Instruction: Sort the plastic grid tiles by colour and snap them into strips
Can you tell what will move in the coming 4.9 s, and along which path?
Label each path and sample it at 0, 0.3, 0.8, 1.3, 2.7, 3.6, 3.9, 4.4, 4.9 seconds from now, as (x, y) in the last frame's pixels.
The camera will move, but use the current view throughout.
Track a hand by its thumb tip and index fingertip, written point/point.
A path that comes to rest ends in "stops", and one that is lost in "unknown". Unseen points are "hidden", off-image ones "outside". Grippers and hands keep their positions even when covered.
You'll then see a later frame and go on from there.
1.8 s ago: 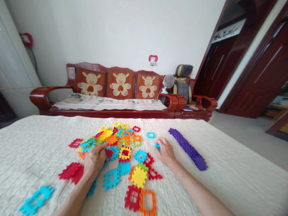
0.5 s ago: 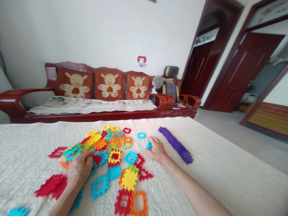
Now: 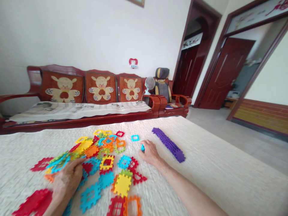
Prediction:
small blue triangular tile: (143, 148) (144, 139) (143, 131) stops
blue open frame tile: (135, 138) (135, 138) (135, 138) (135, 138) (135, 138) (135, 138) (135, 138) (135, 138) (141, 133)
right hand: (141, 151)/(140, 145) (142, 142)/(141, 136) (141, 133)/(140, 128) (141, 134)/(140, 129) (141, 133)/(140, 129) (144, 134)/(139, 132) (145, 134)/(140, 131) (138, 137)/(134, 133) (144, 136)/(139, 128)

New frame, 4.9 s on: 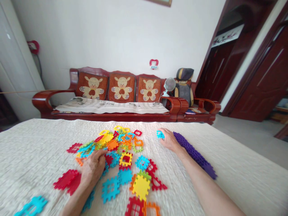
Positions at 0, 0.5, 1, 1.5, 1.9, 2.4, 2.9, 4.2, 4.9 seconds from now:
blue four-pane window tile: (143, 163) (143, 163) (143, 163) (143, 163) (141, 164) (147, 150) (155, 148) (163, 136) (163, 136)
right hand: (162, 139)/(157, 130) (166, 139)/(161, 131) (166, 138)/(160, 131) (165, 138)/(159, 130) (147, 155)/(147, 155) (149, 148)/(150, 148) (158, 155)/(153, 143) (162, 138)/(166, 131) (162, 138)/(166, 131)

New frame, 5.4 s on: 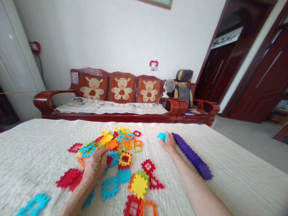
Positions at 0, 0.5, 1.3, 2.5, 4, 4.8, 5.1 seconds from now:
blue arch cutout tile: hidden hidden hidden hidden hidden (121, 170) (147, 153)
left hand: (105, 153)/(110, 150) (101, 148)/(104, 145) unknown
right hand: (162, 138)/(165, 133) (161, 137)/(165, 131) (159, 156)/(156, 151) (156, 156)/(154, 153) (151, 158)/(149, 157) (133, 171)/(130, 169) (153, 152)/(152, 149)

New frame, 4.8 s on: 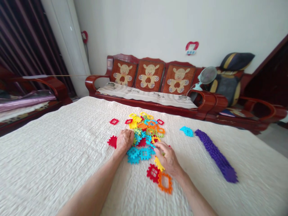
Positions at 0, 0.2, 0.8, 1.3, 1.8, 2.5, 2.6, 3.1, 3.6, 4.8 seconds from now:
blue arch cutout tile: (151, 145) (170, 139) (179, 143) (188, 134) (190, 134) (190, 134) (190, 134) (187, 132) (190, 133) (190, 133)
blue cutout square tile: hidden hidden hidden hidden hidden hidden hidden (149, 138) (149, 139) (174, 136)
right hand: (157, 149)/(154, 147) (176, 141)/(174, 138) (178, 146)/(181, 140) (187, 138)/(191, 134) (190, 137)/(193, 133) (190, 137)/(193, 134) (190, 136)/(193, 134) (184, 134)/(185, 130) (149, 143)/(148, 135) (175, 140)/(172, 131)

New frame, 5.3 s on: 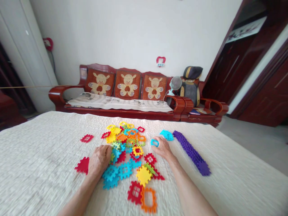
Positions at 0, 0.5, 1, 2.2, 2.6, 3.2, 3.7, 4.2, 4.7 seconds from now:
blue cutout square tile: (155, 143) (169, 136) stops
blue cutout square tile: hidden hidden hidden (129, 150) (130, 149) (149, 145) stops
left hand: (109, 148)/(111, 150) (109, 149)/(111, 149) (109, 148)/(111, 150) (116, 149)/(117, 154) stops
right hand: (155, 145)/(153, 139) (167, 137)/(171, 132) (168, 137)/(172, 133) (130, 153)/(127, 146) (130, 151)/(128, 144) (154, 141)/(152, 141) (155, 150)/(147, 143) (149, 146)/(151, 141) (151, 150)/(149, 144)

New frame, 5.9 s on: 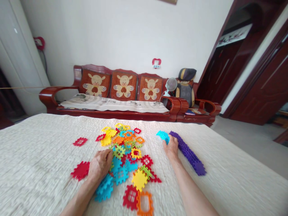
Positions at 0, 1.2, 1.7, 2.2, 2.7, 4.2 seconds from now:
solid blue square tile: hidden hidden (120, 165) (126, 154) (130, 153) (168, 140)
left hand: (112, 152)/(113, 153) (103, 151)/(105, 151) (119, 172)/(115, 163) (127, 161)/(126, 148) (131, 160)/(129, 142) (107, 147)/(110, 143)
right hand: (165, 140)/(167, 135) (146, 146)/(144, 143) (146, 146)/(144, 144) (137, 149)/(135, 148) (134, 150)/(129, 154) (165, 142)/(171, 138)

